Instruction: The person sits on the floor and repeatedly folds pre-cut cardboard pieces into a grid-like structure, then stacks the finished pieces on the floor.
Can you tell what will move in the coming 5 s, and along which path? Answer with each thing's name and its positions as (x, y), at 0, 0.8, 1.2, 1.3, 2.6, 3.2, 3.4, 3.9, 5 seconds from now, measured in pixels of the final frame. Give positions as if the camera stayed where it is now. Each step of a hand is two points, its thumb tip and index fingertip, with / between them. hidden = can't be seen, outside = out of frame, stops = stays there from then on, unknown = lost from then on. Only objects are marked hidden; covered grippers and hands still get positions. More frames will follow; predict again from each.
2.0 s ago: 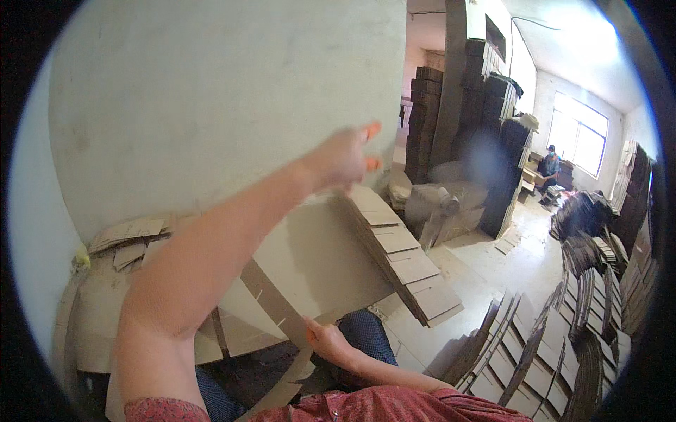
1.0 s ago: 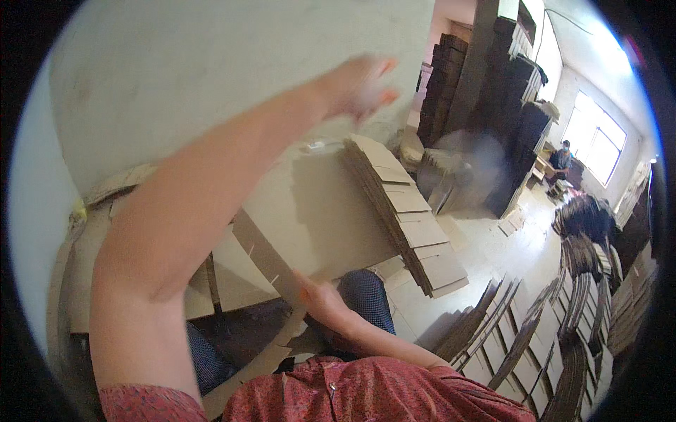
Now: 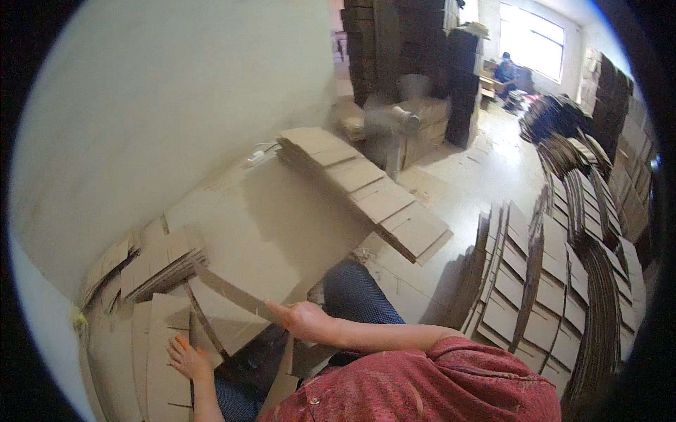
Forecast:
short slotted cardboard strip: (235, 294) (237, 294) (235, 293) (232, 292) (246, 290) (206, 296) (216, 294) (224, 295) (226, 289)
long slotted cardboard strip: (283, 380) (285, 375) (285, 372) (285, 372) (284, 384) (263, 382) (265, 386) (262, 380) (268, 350)
long slotted cardboard strip: (169, 353) (169, 353) (169, 353) (169, 353) (173, 367) (195, 384) (216, 378) (210, 353) (234, 358)
long slotted cardboard strip: hidden hidden hidden hidden hidden (139, 361) (139, 361) (139, 361) (152, 356)
left hand: (197, 352)/(174, 336) (218, 346)/(214, 332) (220, 345)/(216, 330) (220, 345)/(213, 330) (208, 332)/(198, 316) (209, 317)/(207, 317) (226, 312)/(227, 311) (207, 293)/(209, 289) (154, 342)/(149, 349)
right hand: (285, 321)/(267, 299) (283, 321)/(269, 300) (285, 322)/(270, 299) (284, 322)/(268, 300) (301, 312)/(280, 296) (269, 308)/(242, 296) (271, 307)/(245, 293) (246, 296)/(225, 285) (278, 286)/(255, 279)

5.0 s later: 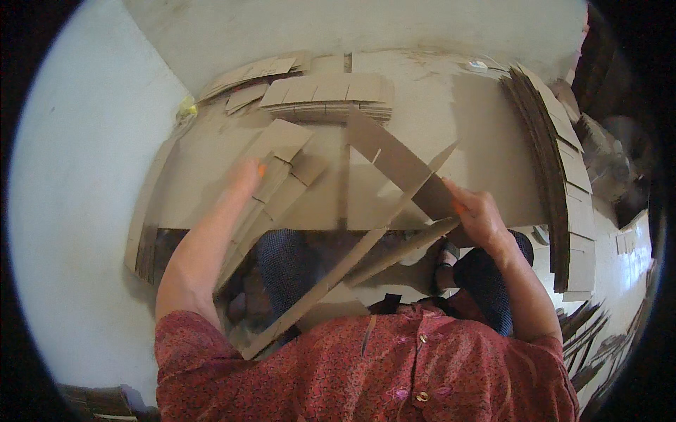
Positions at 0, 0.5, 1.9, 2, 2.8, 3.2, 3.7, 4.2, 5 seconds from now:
short slotted cardboard strip: (399, 166) (397, 156) (469, 116) (470, 116) hidden hidden (513, 157) stops
long slotted cardboard strip: (396, 256) (388, 256) (441, 213) stops
long slotted cardboard strip: (364, 245) (364, 239) (432, 178) (432, 178) (428, 189) (428, 189) (428, 189) (454, 177) (436, 182)
long slotted cardboard strip: (254, 179) (289, 243) (427, 155) (429, 154) (417, 170) (405, 169) (398, 167) (455, 149) (455, 149)
short slotted cardboard strip: (322, 90) (322, 90) (321, 90) (319, 88) (496, 117) (490, 141) (479, 151) (468, 154) (468, 163)
left hand: (265, 167)/(254, 170) (346, 158)/(339, 159) (349, 101)/(348, 100) (343, 99)/(344, 96) (381, 179)/(375, 179) (362, 180)/(362, 171) (355, 175)/(353, 167) (429, 197)/(430, 174) (424, 183)/(417, 178)
right hand: (458, 203)/(443, 180) (453, 197)/(439, 172) (492, 130)/(493, 115) (490, 132)/(487, 118) (549, 185)/(544, 176) (536, 204)/(535, 193) (525, 212)/(524, 206) (513, 213)/(512, 206) (511, 230)/(508, 197)

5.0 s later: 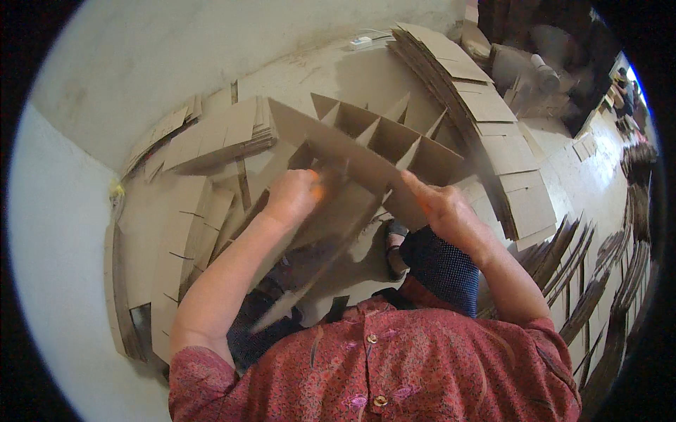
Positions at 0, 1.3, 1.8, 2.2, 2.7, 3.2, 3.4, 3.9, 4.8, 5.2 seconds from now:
short slotted cardboard strip: (388, 136) (341, 119) (359, 103) (393, 112) stops
long slotted cardboard strip: (346, 241) (362, 224) (349, 209) (331, 225) (331, 225) (331, 225) (331, 225) (345, 214) (352, 221) (350, 215)
long slotted cardboard strip: (330, 185) (302, 208) (294, 189) (288, 197) (281, 209) stops
long slotted cardboard strip: (296, 160) (258, 197) (246, 179) (246, 188) (245, 199) stops
short slotted cardboard strip: (346, 156) (336, 162) (342, 141) (353, 143) (368, 145) stops
short slotted cardboard strip: (213, 134) (213, 134) (202, 138) (291, 130) (308, 150) (316, 157) (317, 160) (311, 164) (325, 173) (322, 170)
left hand: (319, 189)/(312, 187) (282, 162)/(275, 160) (229, 137)/(228, 131) (314, 191)/(315, 159) (241, 119)/(238, 113) (249, 138)/(249, 132) (253, 149)/(254, 144) (335, 238)/(326, 233) (346, 239)/(336, 231) (337, 236)/(326, 220)
right hand: (425, 202)/(406, 171) (407, 185)/(382, 160) (398, 151)/(388, 129) (377, 135)/(367, 129) (411, 199)/(408, 192) (411, 187)/(410, 176) (398, 175)/(395, 167) (390, 171)/(387, 166) (403, 218)/(399, 208) (407, 197)/(404, 187)

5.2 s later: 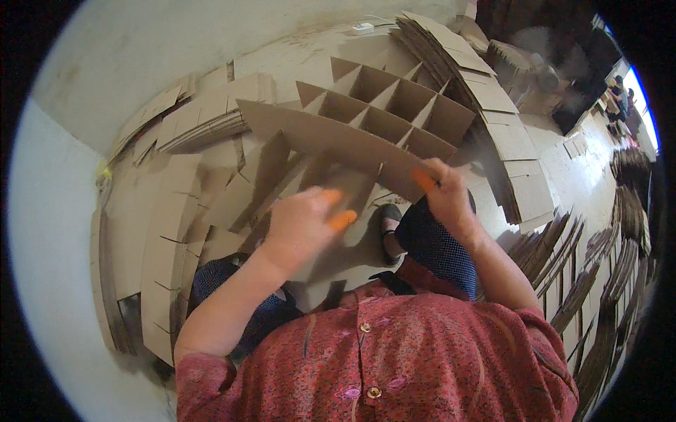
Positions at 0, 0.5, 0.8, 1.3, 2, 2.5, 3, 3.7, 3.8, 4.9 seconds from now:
short slotted cardboard strip: (406, 97) (406, 97) (406, 97) (406, 97) (406, 97) (368, 75) (369, 63) (331, 71) stops
long slotted cardboard strip: (361, 192) (365, 195) (362, 202) (362, 202) (362, 202) (369, 188) (364, 163) hidden hidden (328, 193)
long slotted cardboard strip: (308, 174) (308, 174) (306, 169) (290, 181) (290, 181) (296, 161) (299, 138) hidden hidden (271, 185)
long slotted cardboard strip: (262, 171) (262, 171) (262, 171) (274, 148) (258, 179) (260, 159) (257, 139) (223, 176) stops
short slotted cardboard strip: (378, 122) (378, 122) (378, 122) (378, 122) (378, 122) (349, 108) (351, 91) hidden hidden (300, 114)
short slotted cardboard strip: (336, 143) (338, 147) (329, 146) (328, 144) (304, 152) (332, 147) (331, 129) hidden hidden (299, 132)
short slotted cardboard strip: (206, 109) (206, 109) (206, 109) (206, 109) (206, 109) (206, 109) (203, 107) (246, 120) (258, 116) (263, 165)
left hand: (347, 214)/(335, 197) (343, 201)/(335, 189) (306, 180)/(293, 168) (278, 156)/(277, 135) (248, 170)/(247, 151) (233, 136)/(222, 125) (239, 117)/(236, 108) (284, 173)/(282, 146) (267, 160)/(255, 131) (296, 219)/(289, 207)
right hand: (417, 176)/(414, 166) (412, 197)/(410, 183) (398, 195)/(383, 156) (410, 190)/(390, 153) (395, 186)/(363, 153) (396, 172)/(370, 145) (390, 150)/(366, 125) (360, 125)/(350, 118) (367, 129)/(357, 121) (372, 194)/(353, 165)

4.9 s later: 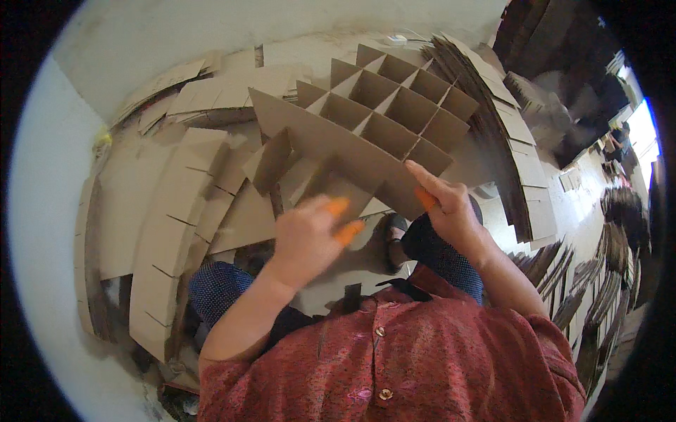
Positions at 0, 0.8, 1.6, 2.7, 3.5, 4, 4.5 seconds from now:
short slotted cardboard strip: (419, 80) (419, 80) (402, 74) hidden hidden hidden hidden
short slotted cardboard strip: (370, 127) (370, 127) (382, 132) hidden hidden hidden hidden
short slotted cardboard strip: (336, 150) (322, 146) (382, 163) hidden hidden hidden hidden
short slotted cardboard strip: (222, 93) (222, 93) (222, 93) (222, 93) (253, 86) (336, 175) (324, 172)
long slotted cardboard strip: (172, 232) (172, 232) (172, 232) (172, 232) (172, 232) (162, 231) (166, 218)
left hand: (344, 213)/(338, 200) (307, 189)/(296, 171) (346, 191)/(350, 170) (284, 145)/(273, 121) (299, 130)/(308, 113) (203, 218)/(172, 197) (182, 191)/(171, 196)
right hand: (420, 199)/(410, 168) (374, 163)/(358, 131) (382, 182)/(398, 163) (504, 163)/(505, 136) (392, 210)/(384, 194) (392, 214)/(386, 209) (393, 221)/(387, 218)

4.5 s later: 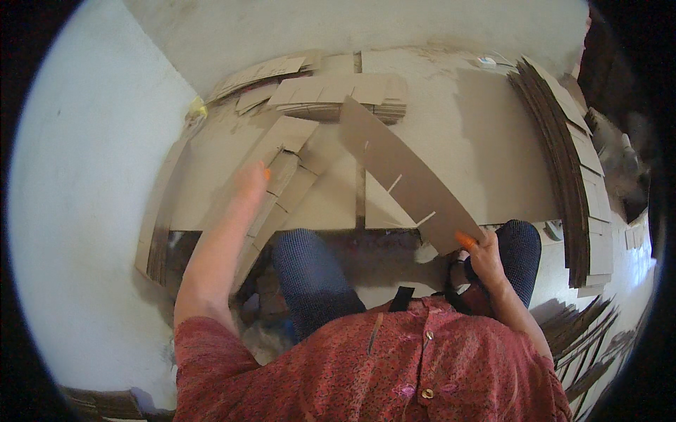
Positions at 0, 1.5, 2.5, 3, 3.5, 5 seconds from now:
short slotted cardboard strip: (407, 177) (400, 164) (420, 178) (420, 168) (474, 156) hidden
long slotted cardboard strip: (254, 190) (397, 272) (426, 262) (408, 269) (433, 250) (443, 217)
long slotted cardboard strip: (269, 200) (265, 210) (386, 240) (385, 242) (410, 229) (420, 190)
long slotted cardboard strip: hidden hidden (291, 197) (328, 243) (386, 211) (396, 175)
short slotted cardboard strip: (327, 90) (327, 90) (327, 90) (327, 90) (327, 90) (475, 136)
left hand: (273, 171)/(262, 173) (296, 159)/(287, 161) (362, 172)/(354, 159) (371, 175)/(366, 171) (374, 131)/(363, 110) (382, 184)/(383, 180)
right hand: (459, 237)/(455, 233) (456, 202)/(450, 190) (465, 209)/(457, 196) (472, 217)/(461, 190) (500, 171)/(490, 158) (551, 195)/(549, 184)

